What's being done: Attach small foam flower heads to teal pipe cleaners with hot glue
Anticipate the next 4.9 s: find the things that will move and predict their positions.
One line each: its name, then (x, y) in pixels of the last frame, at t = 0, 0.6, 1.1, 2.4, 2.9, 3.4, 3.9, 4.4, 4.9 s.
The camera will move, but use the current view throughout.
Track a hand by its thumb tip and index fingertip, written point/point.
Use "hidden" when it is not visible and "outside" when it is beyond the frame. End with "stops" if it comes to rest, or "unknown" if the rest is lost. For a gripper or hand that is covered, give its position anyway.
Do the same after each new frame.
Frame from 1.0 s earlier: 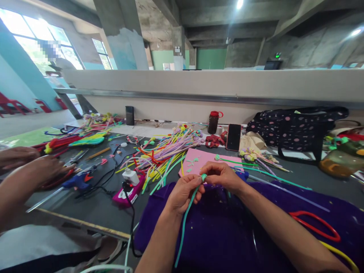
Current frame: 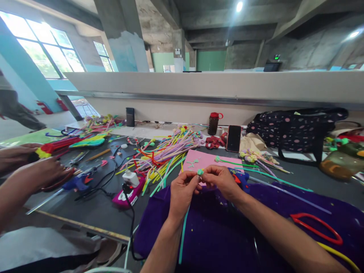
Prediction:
teal pipe cleaner with flower head: (186, 215) (187, 213) (187, 214) (192, 206) (190, 212) (189, 213) (185, 211) (188, 212) (190, 212)
scissors with red and yellow handles: (311, 234) (311, 234) (311, 234) (309, 228) (305, 234) (260, 217) (203, 194) (195, 194) (198, 194)
left hand: (199, 178)/(199, 177) (197, 176)/(196, 177) (200, 178)/(198, 178) (200, 173)/(197, 173) (196, 174)/(194, 176) (194, 177)/(193, 179) (184, 175)/(183, 174) (187, 176)/(187, 172) (188, 176)/(187, 172)
right hand: (203, 177)/(204, 179) (203, 174)/(203, 180) (204, 173)/(204, 177) (310, 229)/(314, 239) (332, 249)/(302, 220) unknown

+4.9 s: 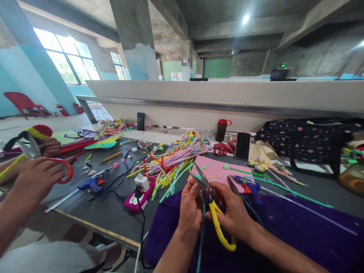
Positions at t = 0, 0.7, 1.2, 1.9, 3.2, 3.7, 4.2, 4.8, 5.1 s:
teal pipe cleaner with flower head: (204, 221) (204, 220) (204, 221) (205, 220) (202, 221) (209, 225) (226, 225) (238, 206) (242, 210)
scissors with red and yellow handles: (214, 202) (215, 201) (215, 202) (217, 203) (221, 201) (303, 238) (311, 240) (325, 245) (325, 245)
left hand: (201, 183)/(200, 178) (201, 184)/(199, 181) (201, 183)/(199, 180) (201, 184)/(201, 181) (200, 183)/(198, 180) (213, 188)/(212, 188) (243, 193)/(239, 195) (248, 192)/(245, 192) (251, 195)/(248, 196)
right hand: (212, 213)/(211, 186) (212, 213)/(211, 187) (213, 213)/(211, 188) (214, 216)/(211, 190) (218, 208)/(215, 188) (309, 247)/(298, 221) unknown

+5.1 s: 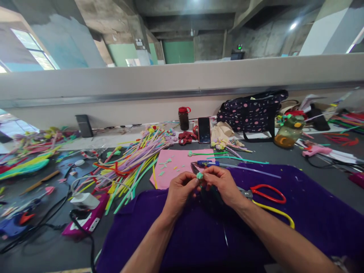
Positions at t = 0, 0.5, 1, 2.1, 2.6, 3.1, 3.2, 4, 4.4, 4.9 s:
teal pipe cleaner with flower head: (191, 197) (197, 183) (197, 181) (200, 185) (195, 182) (192, 199) (192, 199) (201, 189) (202, 187) (182, 212)
left hand: (199, 180)/(199, 181) (199, 181)/(199, 182) (197, 181)/(197, 181) (200, 184)/(200, 186) (197, 181)/(196, 183) (201, 187)/(198, 192) (201, 186)/(198, 191) (202, 187)/(200, 190) (203, 188)/(200, 189) (195, 181)/(197, 187)
right hand: (205, 176)/(203, 177) (204, 178)/(203, 180) (207, 175)/(200, 172) (203, 183)/(200, 180) (208, 175)/(201, 170) (205, 193)/(199, 183) (205, 191)/(199, 183) (206, 186)/(201, 184) (205, 185)/(201, 184) (208, 176)/(201, 172)

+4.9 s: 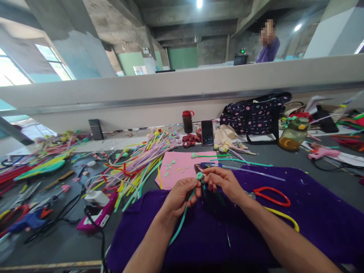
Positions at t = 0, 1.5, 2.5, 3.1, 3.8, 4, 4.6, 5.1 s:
teal pipe cleaner with flower head: (185, 210) (188, 212) (189, 230) (189, 250) (180, 238) stops
left hand: (198, 181)/(200, 187) (203, 184)/(203, 191) (200, 192)/(206, 201) (197, 206)/(207, 211) (195, 194)/(199, 197) (195, 196)/(198, 200) (196, 200)/(197, 202) (195, 205)/(194, 207)
right hand: (210, 176)/(203, 172) (206, 188)/(203, 185) (206, 193)/(199, 190) (206, 193)/(199, 192) (198, 201)/(193, 189) (200, 201)/(194, 192) (200, 202)/(194, 194) (201, 208)/(193, 196)

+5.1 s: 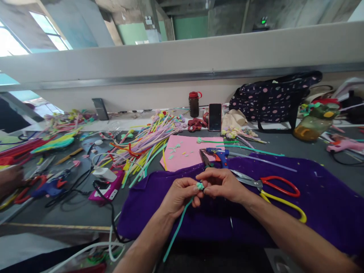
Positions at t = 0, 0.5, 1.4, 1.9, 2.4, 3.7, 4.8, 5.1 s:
teal pipe cleaner with flower head: (181, 219) (182, 219) (183, 216) (182, 215) (184, 211) (163, 190) (163, 188) (162, 187)
left hand: (200, 188)/(198, 190) (202, 191)/(201, 194) (203, 189)/(204, 193) (202, 188)/(202, 191) (202, 190)/(202, 193) (173, 152)/(176, 157) (174, 152)/(176, 158) (175, 153)/(177, 159)
right hand: (206, 192)/(198, 180) (204, 195)/(199, 189) (204, 191)/(200, 188) (204, 190)/(200, 187) (203, 192)/(199, 189) (205, 143)/(204, 142) (206, 140)/(206, 141) (206, 138)/(205, 138)

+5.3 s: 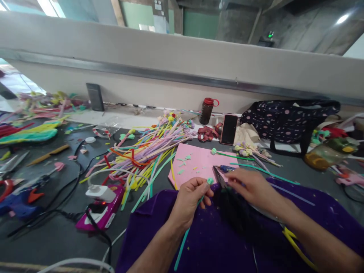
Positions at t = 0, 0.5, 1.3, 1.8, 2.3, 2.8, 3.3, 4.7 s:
teal pipe cleaner with flower head: (190, 224) (186, 213) (178, 209) (170, 207) (170, 207) (180, 213) (185, 212) (181, 211)
small mint foam piece: hidden hidden hidden hidden hidden (200, 172) (200, 176) (205, 164)
left hand: (208, 183)/(208, 188) (193, 171)/(193, 172) (182, 168)/(182, 169) (170, 166)/(171, 166) (170, 166)/(171, 167) (186, 172)/(188, 172) (192, 174)/(192, 175) (189, 171)/(188, 172)
right hand: (231, 184)/(224, 180) (240, 214)/(232, 202) (236, 221)/(227, 209) (206, 169)/(204, 169) (179, 162)/(180, 161) (201, 172)/(200, 173) (204, 177)/(202, 176) (208, 165)/(206, 165)

